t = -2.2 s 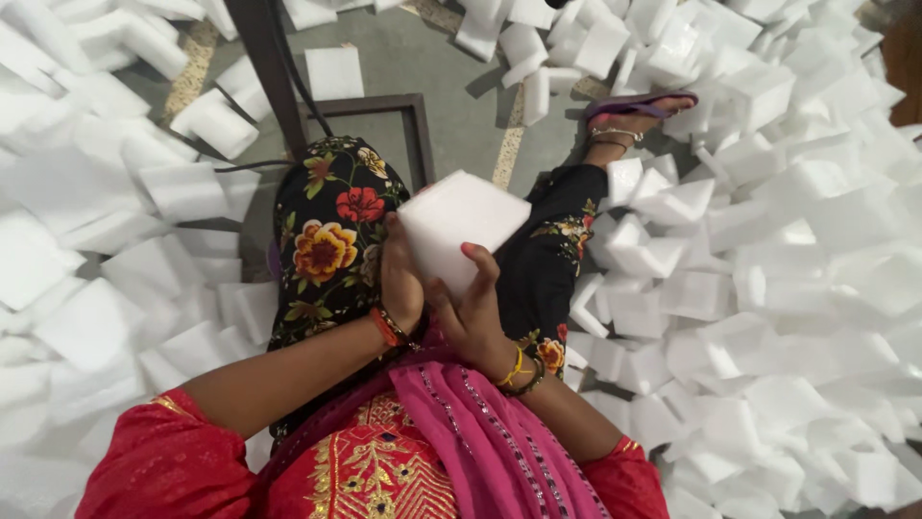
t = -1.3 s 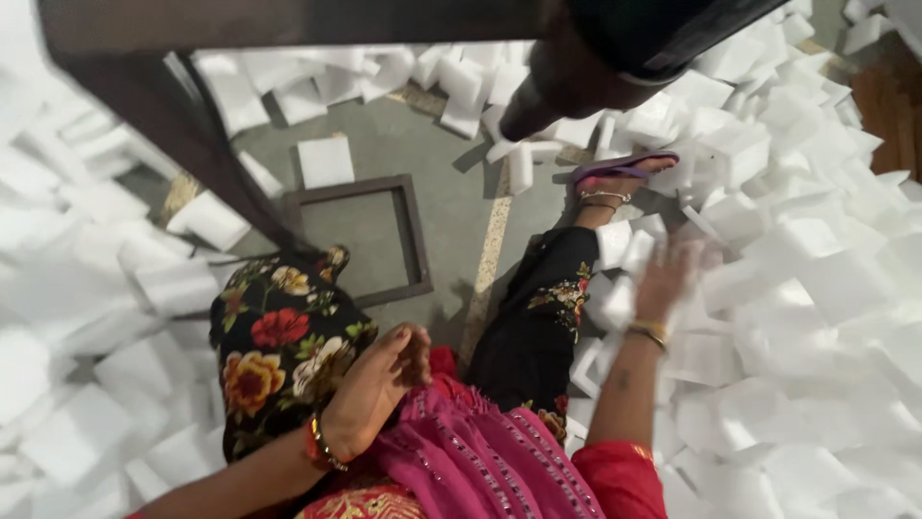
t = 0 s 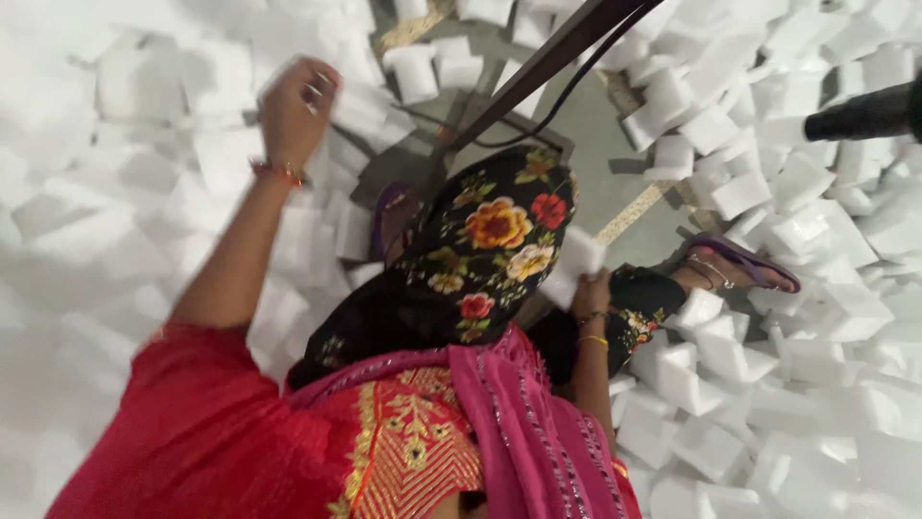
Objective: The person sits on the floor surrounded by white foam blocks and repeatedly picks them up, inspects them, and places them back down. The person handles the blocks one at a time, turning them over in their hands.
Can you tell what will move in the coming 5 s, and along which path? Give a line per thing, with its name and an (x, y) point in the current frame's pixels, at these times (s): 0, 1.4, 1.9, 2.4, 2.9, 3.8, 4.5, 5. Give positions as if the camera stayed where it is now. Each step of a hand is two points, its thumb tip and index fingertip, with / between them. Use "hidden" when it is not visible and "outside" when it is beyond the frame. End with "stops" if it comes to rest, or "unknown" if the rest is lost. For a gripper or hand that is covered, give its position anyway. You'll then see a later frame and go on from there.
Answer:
white L-shaped foam piece: (573, 264) (818, 437) outside outside (835, 240) outside outside outside
flat white foam square: hidden (594, 319) (664, 331) (680, 335) (737, 178) (703, 295) (654, 326) (677, 322)
left hand: (339, 91)/(340, 84) (648, 275)/(651, 328) (655, 351)/(693, 284) (662, 356)/(703, 288) (746, 120)/(770, 130) (714, 286)/(734, 234) (666, 404)/(718, 275) (702, 371)/(723, 300)
right hand: (579, 270)/(590, 261) (626, 381)/(672, 395) (657, 406)/(768, 424) (651, 407)/(757, 419) (804, 228)/(816, 195) (722, 343)/(814, 328) (681, 416)/(754, 363) (661, 384)/(775, 396)

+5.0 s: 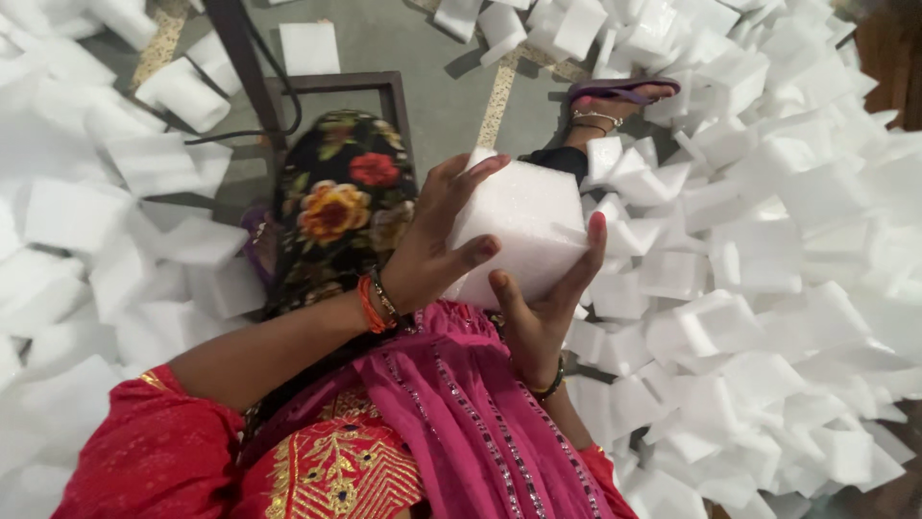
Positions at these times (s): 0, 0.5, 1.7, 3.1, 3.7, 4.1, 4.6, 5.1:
white L-shaped foam piece: (530, 231) (531, 113) (444, 248) hidden hidden hidden hidden hidden
flat white foam square: (470, 209) (478, 111) (394, 246) hidden hidden hidden hidden hidden
white L-shaped foam piece: (501, 32) (501, 32) (501, 32) (501, 32) (501, 32) (425, 204) (403, 247) (448, 306)
flat white foam square: hidden hidden hidden hidden hidden hidden (1, 176) (97, 171)
left hand: (499, 247)/(495, 162) (443, 58)/(500, 52) (371, 244)/(389, 209) (416, 309)/(427, 313) (420, 296)/(427, 293) (363, 310)/(379, 298) (101, 210)/(33, 172) (71, 201)/(59, 193)
right hand: (493, 273)/(599, 220) (524, 118)/(582, 76) (417, 274)/(444, 237) (627, 209)/(638, 197) (495, 81)/(490, 48) (475, 218)/(486, 200) (433, 213)/(444, 193) (483, 285)/(481, 256)

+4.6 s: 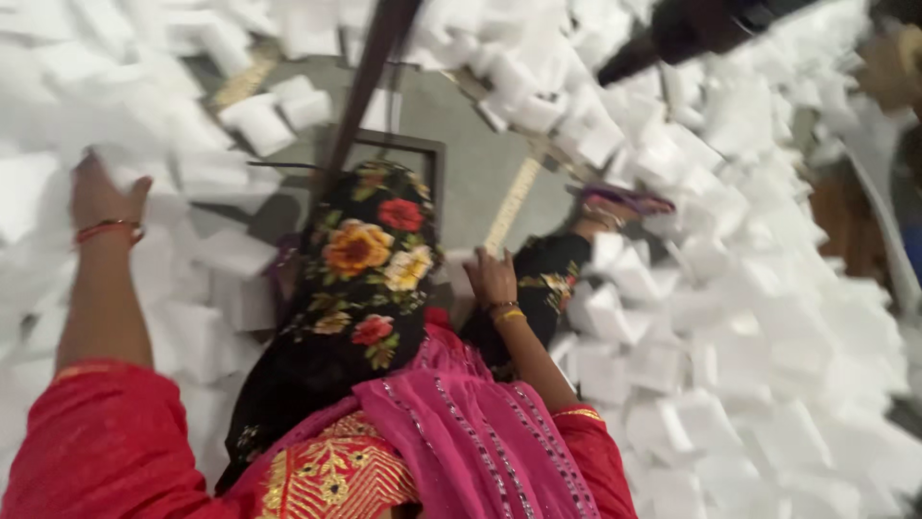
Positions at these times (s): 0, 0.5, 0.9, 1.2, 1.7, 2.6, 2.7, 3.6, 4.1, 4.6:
white L-shaped foam piece: (464, 274) (524, 321) (583, 287) (567, 285) (612, 265) (651, 239) (654, 235) (644, 135) (689, 240) (628, 218)
flat white foam square: (101, 133) (222, 148) (474, 259) (467, 266) (478, 269) (488, 270) (493, 262) (565, 124) (522, 265) (492, 243)
left hand: (173, 184)/(129, 136) (197, 166)/(183, 158) (481, 269)/(483, 247) (450, 224)/(489, 262) (475, 283)/(485, 224) (482, 272)/(502, 210) (480, 258)/(509, 206) (547, 60)/(570, 48) (556, 301)/(548, 205) (511, 280)/(505, 196)
right hand: (463, 259)/(476, 243) (506, 330)/(509, 303) (542, 320)/(602, 309) (463, 342)/(506, 339) (501, 319)/(585, 284) (510, 327)/(574, 286) (517, 317)/(580, 278) (616, 146)/(639, 115) (536, 299)/(609, 261) (504, 316)/(606, 266)

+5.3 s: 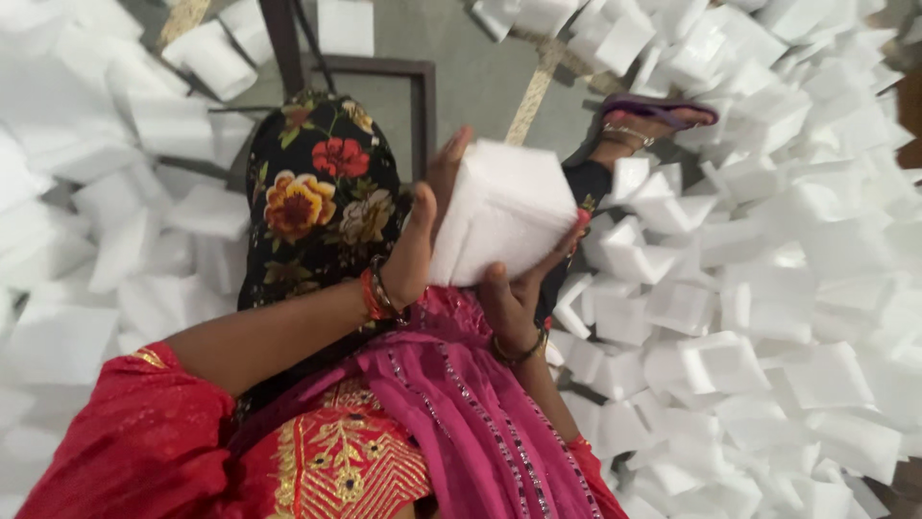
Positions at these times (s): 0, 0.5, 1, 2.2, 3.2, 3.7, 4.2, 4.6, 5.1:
white L-shaped foam piece: (514, 213) outside (615, 28) (448, 230) (465, 230) (483, 258) (779, 285) hidden hidden
flat white foam square: (455, 216) outside (545, 23) (401, 219) (424, 225) (439, 256) hidden hidden hidden
white L-shaped foam piece: (612, 39) (612, 39) (612, 39) (612, 39) (612, 39) (612, 39) (612, 39) (612, 39) (592, 54)
left hand: (419, 187)/(462, 130) outside outside (394, 233)/(391, 186) (436, 254)/(427, 210) (476, 314)/(461, 207) (440, 276)/(435, 233) (399, 271)/(401, 256) (364, 271)/(366, 262)
right hand: (495, 258)/(586, 216) outside (583, 55)/outside (421, 293)/(482, 238) (441, 294)/(508, 259) (495, 313)/(517, 299) (722, 335)/(743, 295) (608, 94)/(636, 75) (564, 107)/(595, 54)

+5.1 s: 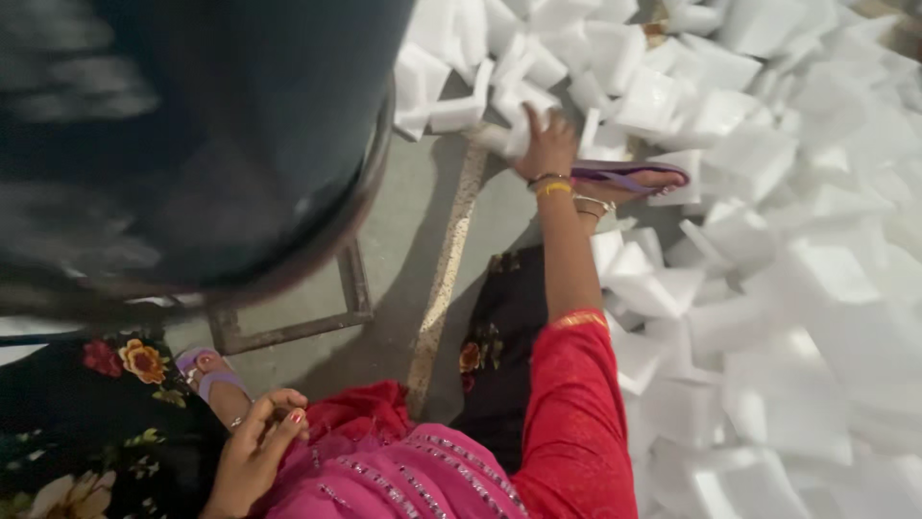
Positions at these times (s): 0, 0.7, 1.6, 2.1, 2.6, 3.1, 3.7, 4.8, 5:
white L-shaped foam piece: (519, 118) (442, 353) (372, 445) (403, 449) (383, 496) (384, 446) (399, 221) outside (359, 513)
flat white foam square: hidden hidden (107, 434) (347, 406) (334, 427) (345, 403) (370, 182) (329, 486) (334, 476)
left hand: (297, 420)/(302, 405) (6, 398)/outside outside/(68, 398) (322, 421)/(375, 348) (332, 444)/(342, 361) (283, 392)/(378, 312) (283, 86)/(385, 42) outside/(314, 442) outside/(319, 408)
right hand: (511, 170)/(528, 111) (473, 334)/(479, 315) (403, 464)/(439, 423) (417, 462)/(447, 384) outside/(484, 443) (401, 488)/(476, 354) (434, 214)/(443, 126) outside/(487, 397) (373, 518)/(509, 417)

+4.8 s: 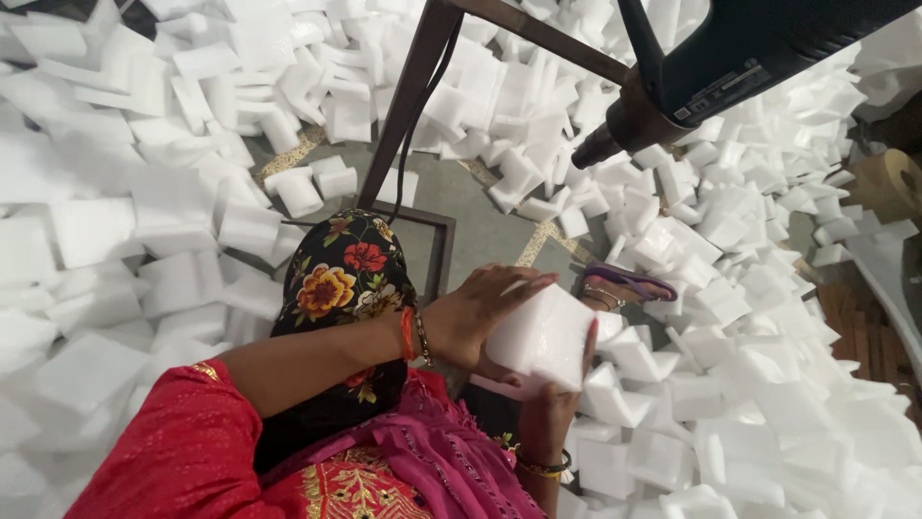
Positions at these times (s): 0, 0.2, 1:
white L-shaped foam piece: (547, 339) (548, 332) (546, 295)
flat white foam square: (504, 334) (503, 334) (502, 290)
left hand: (520, 386)/(551, 274) (527, 367)/(552, 263) (532, 269)/(529, 229)
right hand: (551, 385)/(594, 326) (514, 373)/(607, 339) (514, 322)/(607, 299)

